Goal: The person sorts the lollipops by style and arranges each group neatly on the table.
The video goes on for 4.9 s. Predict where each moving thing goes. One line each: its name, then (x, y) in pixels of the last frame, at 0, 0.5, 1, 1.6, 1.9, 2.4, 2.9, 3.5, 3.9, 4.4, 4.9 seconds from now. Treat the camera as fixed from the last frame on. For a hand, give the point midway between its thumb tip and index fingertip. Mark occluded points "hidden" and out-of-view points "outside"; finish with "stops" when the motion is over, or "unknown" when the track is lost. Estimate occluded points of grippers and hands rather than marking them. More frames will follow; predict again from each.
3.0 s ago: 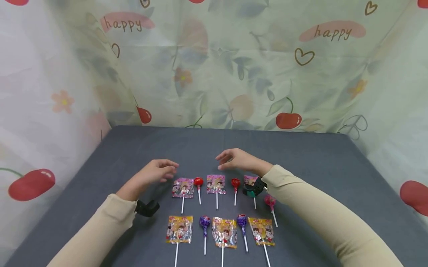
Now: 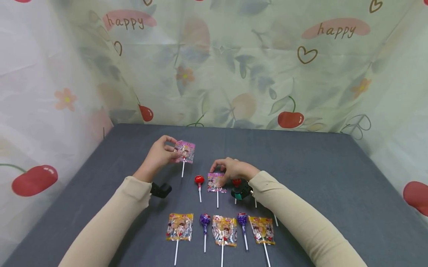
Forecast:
flat lollipop in pink wrapper: (185, 153) (191, 156) stops
flat lollipop in pink wrapper: (217, 184) (217, 184) (217, 184) (217, 184) (217, 184) (217, 184) (217, 184) (217, 184) (217, 184) (218, 182) (220, 172)
left hand: (180, 147) (185, 152) (188, 156) (187, 157) (187, 158) (187, 161) stops
right hand: (214, 178) (214, 177) (214, 177) (214, 177) (214, 177) (214, 177) (214, 177) (214, 177) (214, 177) (215, 176) (216, 165)

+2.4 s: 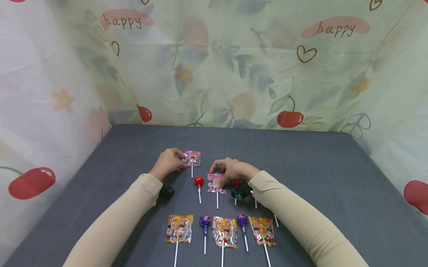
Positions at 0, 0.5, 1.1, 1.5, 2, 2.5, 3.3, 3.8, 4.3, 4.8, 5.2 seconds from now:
flat lollipop in pink wrapper: (217, 184) (217, 184) (217, 184) (217, 184) (218, 183) (219, 172) (216, 150) (212, 151) (211, 156) (209, 159) (208, 159)
right hand: (213, 178) (213, 178) (213, 178) (213, 178) (214, 176) (215, 166) (218, 143) (217, 145) (214, 149) (214, 153) (213, 154)

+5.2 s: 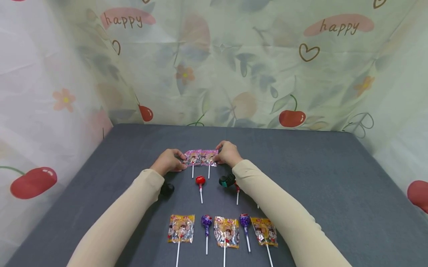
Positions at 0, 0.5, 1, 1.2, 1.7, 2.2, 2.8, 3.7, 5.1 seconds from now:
right hand: (215, 153) (215, 154) (215, 155) (215, 154) (215, 155) (215, 146) (238, 145) (252, 175) (251, 181)

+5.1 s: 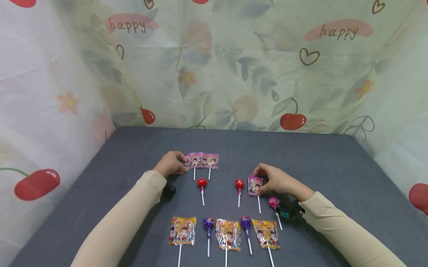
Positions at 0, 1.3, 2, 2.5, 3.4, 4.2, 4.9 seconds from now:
flat lollipop in pink wrapper: (256, 187) (257, 174) (247, 148) (233, 140) (228, 158) (227, 161) (226, 161)
right hand: (252, 183) (253, 167) (247, 142) (236, 134) (230, 152) (230, 155) (230, 156)

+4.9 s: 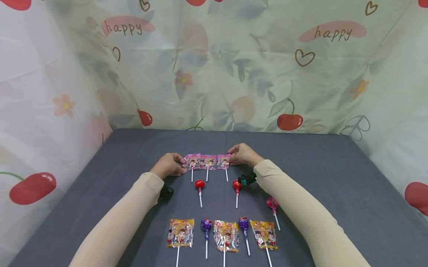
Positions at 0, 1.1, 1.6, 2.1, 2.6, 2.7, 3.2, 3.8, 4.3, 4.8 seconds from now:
right hand: (227, 157) (228, 157) (229, 141) (239, 135) (242, 174) (244, 183) (250, 221) (249, 229) stops

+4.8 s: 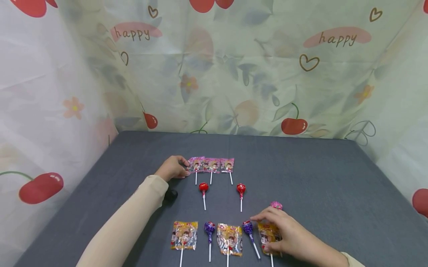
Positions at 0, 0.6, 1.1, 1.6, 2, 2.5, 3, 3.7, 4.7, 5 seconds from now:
flat lollipop in orange wrapper: (270, 238) (268, 235) (266, 232) (264, 207) (263, 177) (252, 160) (250, 153) (244, 165) stops
right hand: (253, 229) (255, 229) (256, 226) (256, 195) (257, 168) (251, 153) (250, 147) (245, 158) (244, 161) (244, 162)

